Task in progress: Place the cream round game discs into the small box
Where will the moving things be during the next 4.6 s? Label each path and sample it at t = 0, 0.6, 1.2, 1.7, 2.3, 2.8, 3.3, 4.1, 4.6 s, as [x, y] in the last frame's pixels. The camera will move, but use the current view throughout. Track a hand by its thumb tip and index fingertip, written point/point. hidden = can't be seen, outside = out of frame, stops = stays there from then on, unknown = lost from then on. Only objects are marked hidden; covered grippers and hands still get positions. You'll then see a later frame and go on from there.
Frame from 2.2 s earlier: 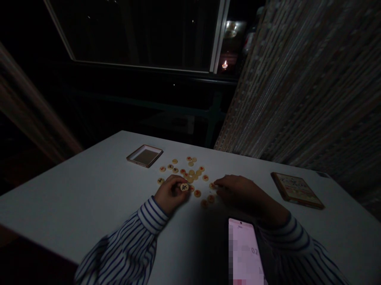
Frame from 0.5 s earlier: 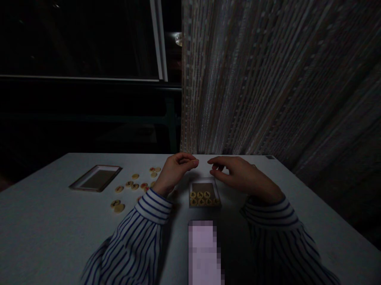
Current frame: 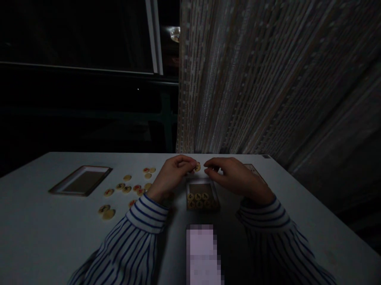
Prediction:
cream round game disc with dark character: [197, 166] [200, 165] [203, 167] [202, 167] [203, 169] [202, 168] [203, 170] [201, 169] [202, 174]
left hand: [198, 163]/[197, 163] [200, 164]/[198, 163] [202, 168]/[201, 164] [201, 168]/[201, 166] [202, 169]/[201, 166] [200, 168]/[200, 165] [203, 169]/[202, 167] [201, 166]/[200, 166] [201, 172]/[200, 167]
right hand: [208, 170]/[203, 167] [206, 167]/[202, 172] [209, 168]/[205, 171] [208, 168]/[202, 170] [208, 168]/[201, 167] [209, 168]/[201, 165] [209, 168]/[202, 167] [201, 174]/[198, 166] [201, 179]/[199, 171]

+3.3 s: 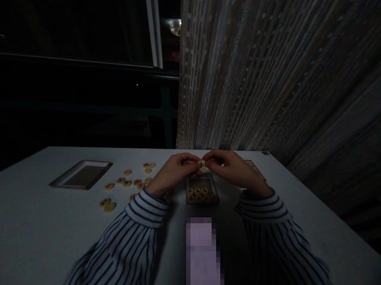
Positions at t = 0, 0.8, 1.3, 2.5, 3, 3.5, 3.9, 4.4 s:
cream round game disc with dark character: [202, 165] [201, 164] [202, 169] [210, 186] stops
left hand: [203, 164]/[202, 163] [201, 162]/[200, 161] [200, 167]/[200, 163] [189, 173]/[186, 168] [188, 174]/[184, 170] stops
right hand: [208, 164]/[202, 163] [201, 169]/[198, 161] [201, 174]/[199, 167] [214, 189]/[211, 186] stops

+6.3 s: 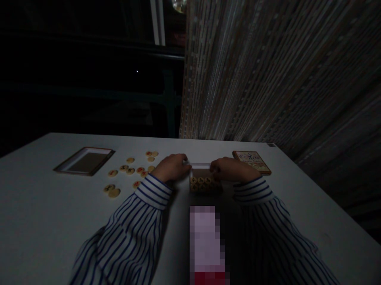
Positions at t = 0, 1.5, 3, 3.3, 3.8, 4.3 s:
left hand: [191, 166]/[187, 161] [188, 170]/[192, 170] [187, 169]/[190, 168] [188, 169]/[190, 171] stops

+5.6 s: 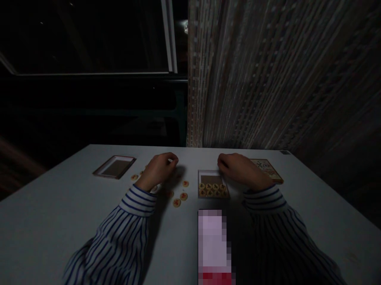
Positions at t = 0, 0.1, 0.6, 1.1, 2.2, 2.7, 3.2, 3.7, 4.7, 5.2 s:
cream round game disc with dark character: [148, 176] [148, 176] [148, 176] [148, 176] [148, 176] [147, 175] [146, 171] [147, 172] [160, 178] [164, 178]
left hand: [178, 160]/[179, 161] [171, 159]/[172, 161] [140, 164]/[142, 164] [134, 174]/[138, 170] [133, 174]/[137, 171] [131, 175]/[136, 171] [134, 170]/[139, 167] [142, 169]/[149, 168] [157, 175]/[160, 173] [164, 182]/[165, 174]
right hand: [220, 164]/[222, 165] [219, 163]/[220, 165] [212, 164]/[212, 166] [196, 169]/[195, 164] [146, 178]/[152, 175] [147, 177]/[152, 176] [144, 173]/[146, 171] [145, 176]/[146, 171] [179, 181]/[180, 172] [196, 193]/[194, 184]

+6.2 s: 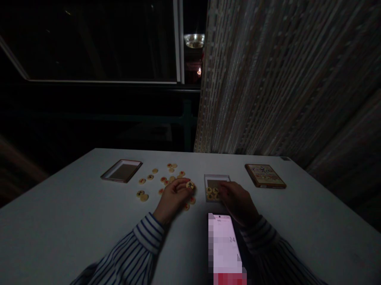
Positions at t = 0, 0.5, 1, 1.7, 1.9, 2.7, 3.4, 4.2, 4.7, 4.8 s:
cream round game disc with dark character: [190, 186] [204, 183] [211, 184] [215, 188] [216, 189] [224, 184] [228, 181] stops
left hand: [193, 189]/[190, 182] [207, 182]/[203, 180] [214, 181]/[211, 180] [215, 187]/[217, 184] [216, 188]/[217, 186] [207, 184]/[208, 183] [205, 185]/[207, 184] stops
right hand: [221, 190]/[217, 185] [228, 185]/[224, 181] [232, 184]/[228, 180] [216, 195]/[213, 187] [216, 195]/[214, 187] [225, 189]/[224, 181] [229, 183]/[228, 181] stops

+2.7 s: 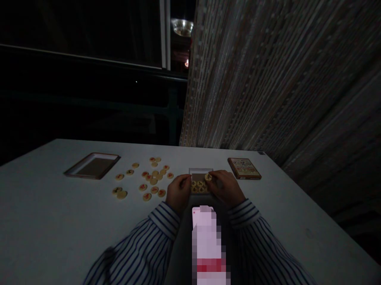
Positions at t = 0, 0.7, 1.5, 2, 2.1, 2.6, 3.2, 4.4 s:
right hand: [209, 182]/[208, 174] [213, 176]/[212, 174] stops

